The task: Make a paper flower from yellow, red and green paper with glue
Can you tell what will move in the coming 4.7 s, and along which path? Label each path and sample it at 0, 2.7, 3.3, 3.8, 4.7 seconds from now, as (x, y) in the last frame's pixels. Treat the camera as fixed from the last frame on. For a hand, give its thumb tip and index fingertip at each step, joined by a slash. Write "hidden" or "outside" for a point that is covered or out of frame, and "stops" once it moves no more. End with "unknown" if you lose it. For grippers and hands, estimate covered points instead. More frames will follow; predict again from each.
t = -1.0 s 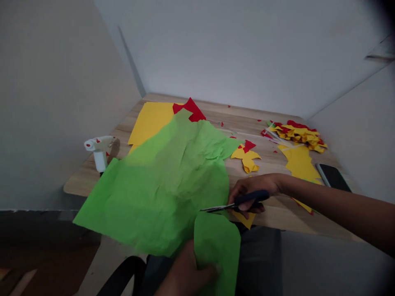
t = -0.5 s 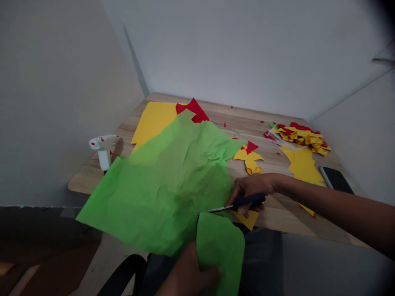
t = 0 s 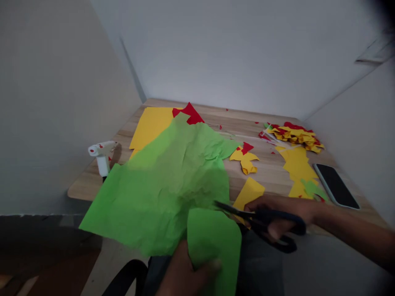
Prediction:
blue-handled scissors: (256, 220) (324, 181) (337, 213) (304, 200) (308, 196)
large green paper sheet: (164, 189) (153, 152) (171, 181) (170, 185) (148, 138)
small green paper cutout: (214, 245) (271, 194) (275, 228) (256, 215) (262, 208)
left hand: (215, 255)/(208, 235) (155, 77)/(148, 73) (178, 130)/(158, 120) (187, 149)/(188, 140) (176, 119)/(172, 111)
right hand: (267, 242)/(251, 229) (301, 178)/(303, 170) (315, 207)/(308, 192) (286, 196)/(283, 186) (287, 192)/(288, 184)

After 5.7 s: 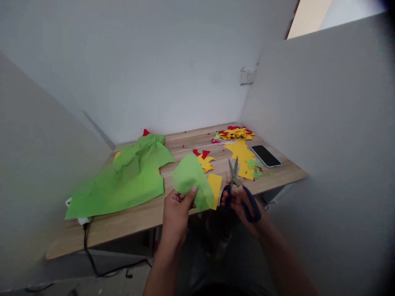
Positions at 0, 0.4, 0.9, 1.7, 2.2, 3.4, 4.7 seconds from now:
blue-handled scissors: (236, 186) (223, 219) (221, 216) (219, 212) (223, 215) (214, 184) (205, 191)
small green paper cutout: (193, 180) (183, 171) (195, 178) (192, 175) (192, 171) (185, 170) (182, 156)
left hand: (200, 189)/(196, 187) (193, 181)/(188, 185) (195, 181)/(194, 182) (196, 180)/(195, 180) (192, 177)/(190, 177) (194, 178)/(189, 183) (177, 156)/(175, 148)
right hand: (236, 186)/(228, 184) (215, 232)/(212, 211) (213, 227)/(208, 213) (212, 222)/(208, 219) (216, 227)/(212, 211) (204, 184)/(212, 179) (194, 197)/(197, 185)

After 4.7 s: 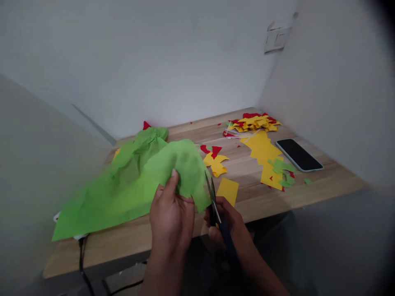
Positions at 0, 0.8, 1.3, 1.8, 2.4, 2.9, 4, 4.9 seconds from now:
blue-handled scissors: (219, 219) (217, 225) (216, 222) (222, 224) (219, 224) (223, 221) (224, 221) (230, 196)
small green paper cutout: (183, 170) (186, 175) (184, 175) (195, 184) (192, 185) (192, 189) (189, 192) (181, 190)
left hand: (176, 170)/(173, 158) (178, 173)/(176, 163) (175, 174)/(172, 163) (189, 181)/(187, 179) (192, 183)/(188, 177) (195, 189)/(189, 176) (192, 194)/(191, 191) (179, 187)/(182, 179)
right hand: (202, 232)/(207, 206) (198, 233)/(202, 212) (201, 237)/(206, 215) (206, 234)/(205, 213) (201, 237)/(206, 212) (208, 231)/(209, 210) (208, 235)/(209, 210) (225, 205)/(226, 191)

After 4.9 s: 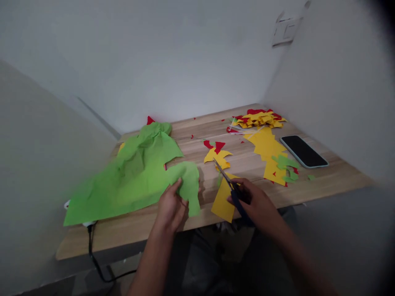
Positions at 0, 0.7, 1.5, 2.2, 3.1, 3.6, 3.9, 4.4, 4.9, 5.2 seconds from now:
blue-handled scissors: (233, 189) (249, 172) (232, 182) (274, 267) outside outside outside outside outside outside
small green paper cutout: (185, 183) (196, 171) (211, 198) (218, 223) (223, 293) outside outside outside outside outside
left hand: (183, 179)/(186, 172) (194, 167)/(197, 163) (210, 201)/(208, 196) (217, 221)/(210, 189) outside/(210, 226) outside/(201, 246) outside/(198, 252) outside/(199, 260) outside/(202, 274) outside/(205, 285)
right hand: (227, 198)/(229, 185) (251, 180)/(251, 169) (220, 190)/(218, 174) (251, 282)/(249, 240) outside unknown

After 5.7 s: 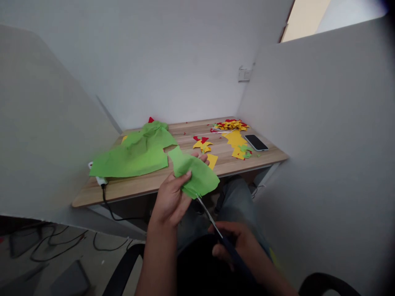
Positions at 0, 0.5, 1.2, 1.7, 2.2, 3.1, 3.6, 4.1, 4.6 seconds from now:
blue-handled scissors: (221, 236) (220, 235) (204, 228) (211, 229) (232, 223) (223, 240) (216, 235) (214, 223) (225, 196)
small green paper cutout: (196, 173) (195, 174) (186, 171) (185, 172) (186, 172) (199, 179) (191, 175) (195, 164) (211, 154)
left hand: (193, 171)/(196, 155) (193, 172)/(194, 155) (182, 166)/(182, 150) (181, 166)/(179, 150) (183, 167)/(183, 152) (196, 175)/(197, 156) (189, 171)/(191, 155) (198, 158)/(199, 159) (211, 151)/(212, 151)
right hand: (208, 253)/(209, 238) (209, 253)/(209, 238) (202, 244)/(197, 232) (212, 246)/(209, 230) (223, 226)/(220, 222) (209, 249)/(205, 230) (208, 257)/(209, 239) (209, 228)/(205, 220) (218, 196)/(215, 197)

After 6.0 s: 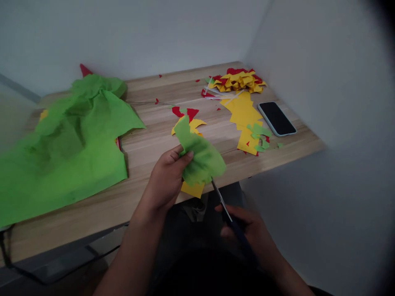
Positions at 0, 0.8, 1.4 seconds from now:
small green paper cutout: (200, 157) (191, 158) (183, 162)
left hand: (198, 153)/(201, 147) (190, 153)/(191, 148) (184, 157)/(186, 152)
right hand: (218, 233)/(214, 214) (224, 242)/(213, 216) (220, 241)/(214, 215)

